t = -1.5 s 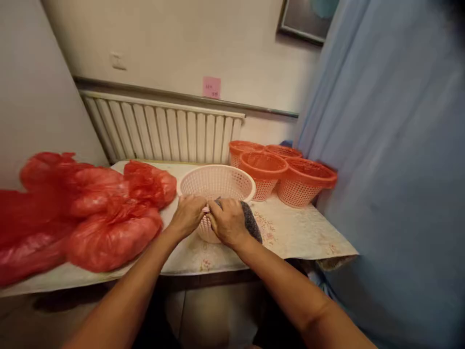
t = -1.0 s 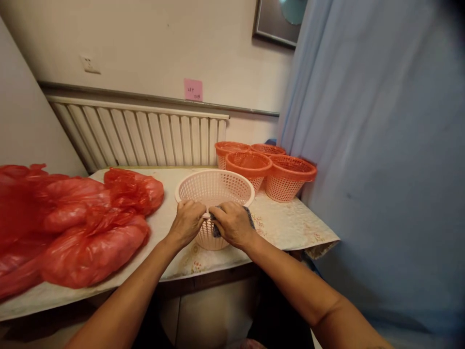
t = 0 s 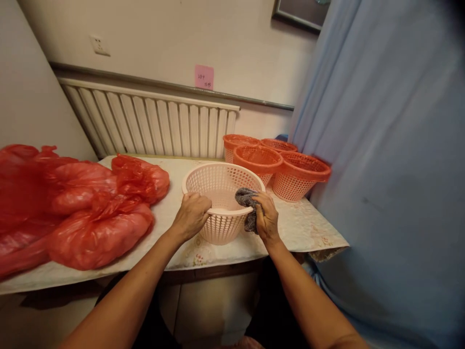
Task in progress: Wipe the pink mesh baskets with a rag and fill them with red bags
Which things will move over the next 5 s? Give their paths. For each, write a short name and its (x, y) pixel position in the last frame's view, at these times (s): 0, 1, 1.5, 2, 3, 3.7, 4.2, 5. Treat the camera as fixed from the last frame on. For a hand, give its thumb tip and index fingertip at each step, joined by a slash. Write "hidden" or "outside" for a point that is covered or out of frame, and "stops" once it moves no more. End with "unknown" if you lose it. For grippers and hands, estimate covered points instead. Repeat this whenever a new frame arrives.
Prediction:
gray rag: (248, 207) (236, 216) (241, 214) (215, 219) (246, 219) (246, 212) (239, 223) (260, 206)
left hand: (209, 208)/(206, 214) (211, 208)/(207, 212) (209, 208)/(202, 211) (206, 202)/(202, 213) (205, 196)/(201, 208) (206, 197)/(202, 207) (214, 200)/(211, 210) (215, 199)/(212, 209)
right hand: (257, 204)/(251, 199) (235, 216)/(230, 205) (241, 211)/(238, 203) (212, 217)/(210, 208) (222, 217)/(214, 209) (253, 208)/(246, 200) (223, 214)/(220, 208) (269, 192)/(262, 190)

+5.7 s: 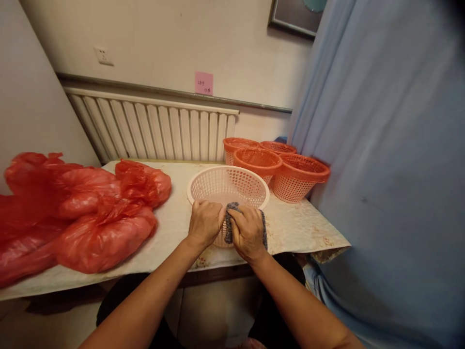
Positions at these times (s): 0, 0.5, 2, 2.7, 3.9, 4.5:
pink mesh basket: (228, 196) (230, 202) (233, 211) stops
gray rag: (235, 221) (264, 214) (260, 214) (231, 208) (261, 229) (227, 208)
left hand: (226, 207)/(221, 216) (229, 205)/(224, 213) (215, 206)/(214, 215) (215, 232)/(220, 228) (216, 233)/(220, 233) (214, 230)/(218, 225)
right hand: (233, 219)/(228, 211) (267, 194)/(261, 194) (268, 193)/(265, 189) (229, 205)/(223, 196) (272, 204)/(268, 197) (220, 217)/(213, 203)

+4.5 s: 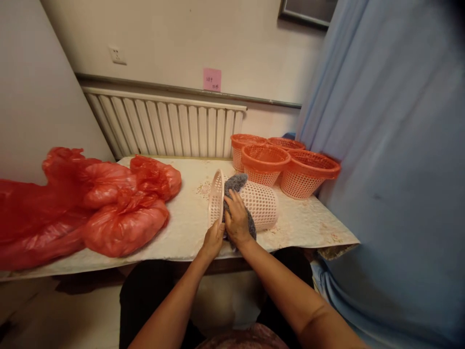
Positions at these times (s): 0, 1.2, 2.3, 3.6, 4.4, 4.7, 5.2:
pink mesh basket: (243, 204) (237, 200) (233, 209) (233, 211) (227, 200) stops
gray rag: (237, 201) (263, 219) (250, 218) (263, 220) (254, 213) stops
left hand: (224, 222)/(227, 217) (229, 235)/(232, 228) (225, 233)/(227, 238) (225, 247)/(225, 248) (218, 228)/(216, 231) stops
right hand: (230, 209)/(224, 196) (273, 199)/(271, 192) (250, 194)/(244, 186) (265, 193)/(261, 187) (258, 186)/(257, 182) stops

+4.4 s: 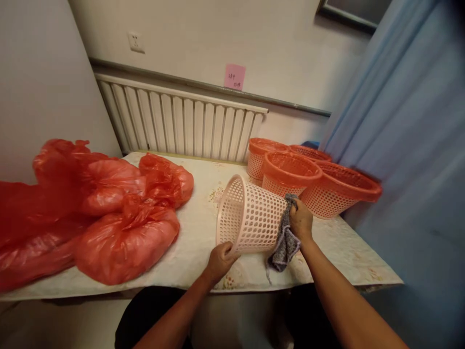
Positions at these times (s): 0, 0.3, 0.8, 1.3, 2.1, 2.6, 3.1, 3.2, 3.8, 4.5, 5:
pink mesh basket: (251, 216) (248, 215) (247, 214) (249, 211) (246, 210) (245, 212) (249, 215) (250, 214) (249, 209) (249, 211) (243, 207)
gray rag: (286, 238) (285, 235) (285, 234) (236, 212) (279, 230) (274, 228) (244, 222) (246, 222) (286, 233) (242, 212) (265, 224)
left hand: (241, 253)/(237, 254) (238, 254)/(237, 253) (238, 251)/(236, 254) (234, 248)/(235, 249) (233, 248)/(238, 242) (238, 247)/(237, 255) (237, 248)/(237, 252) (236, 248)/(237, 251) (231, 241)/(232, 248) stops
right hand: (293, 205)/(289, 199) (291, 205)/(288, 198) (289, 203)/(286, 197) (235, 209)/(230, 194) (286, 206)/(283, 198) (281, 214)/(279, 203) (249, 212)/(244, 195) (251, 208)/(246, 193) (296, 210)/(294, 203) (247, 215)/(241, 200) (274, 205)/(269, 191)

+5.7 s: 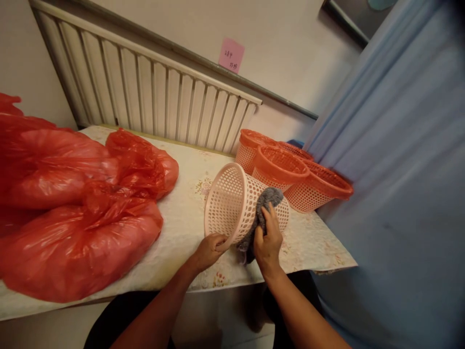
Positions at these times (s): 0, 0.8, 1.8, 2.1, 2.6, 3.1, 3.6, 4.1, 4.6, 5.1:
pink mesh basket: (243, 207) (240, 201) (242, 206) (242, 204) (251, 216) (255, 222) (258, 223) (257, 223) (261, 229) (272, 233)
gray rag: (259, 218) (263, 219) (246, 208) (256, 219) (283, 237) (276, 232) (267, 233) (287, 240) (288, 240) (270, 241)
left hand: (230, 244)/(229, 248) (224, 241)/(231, 234) (222, 246)/(226, 248) (221, 244)/(222, 249) (226, 270)/(237, 264) (236, 279)/(244, 267) (233, 275)/(238, 263) (239, 282)/(246, 262) (263, 282)/(262, 262) (266, 269)/(259, 263)
right hand: (263, 227)/(262, 207) (273, 212)/(270, 196) (251, 213)/(245, 192) (267, 206)/(261, 190) (297, 224)/(295, 208) (275, 259)/(275, 235) (277, 238)/(269, 217) (300, 227)/(297, 210) (289, 252)/(287, 230) (277, 246)/(269, 223)

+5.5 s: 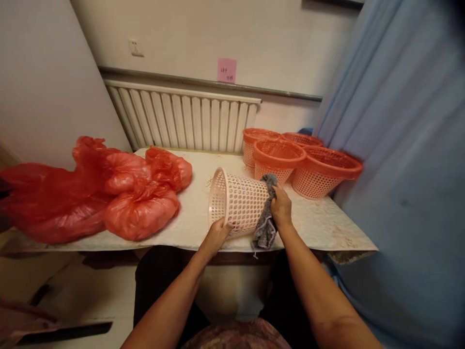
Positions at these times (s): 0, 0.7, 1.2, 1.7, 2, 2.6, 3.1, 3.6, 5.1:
pink mesh basket: (239, 203) (244, 201) (246, 201) (244, 199) (239, 198) (243, 197) (250, 204) (251, 203) (248, 200)
gray rag: (267, 216) (239, 200) (232, 201) (235, 204) (256, 210) (267, 223) (238, 203) (235, 212) (239, 195)
left hand: (233, 222)/(238, 222) (231, 211)/(236, 212) (228, 211)/(234, 210) (225, 220)/(229, 219) (226, 218)/(231, 218) (228, 214)/(233, 215) (232, 217)/(239, 215) (227, 212)/(236, 218) (229, 215)/(237, 220)
right hand: (276, 199)/(270, 187) (236, 222)/(231, 205) (235, 200)/(226, 184) (241, 195)/(232, 182) (265, 195)/(260, 183) (280, 214)/(281, 202) (238, 224)/(231, 206) (241, 196)/(233, 180) (235, 216)/(231, 198)

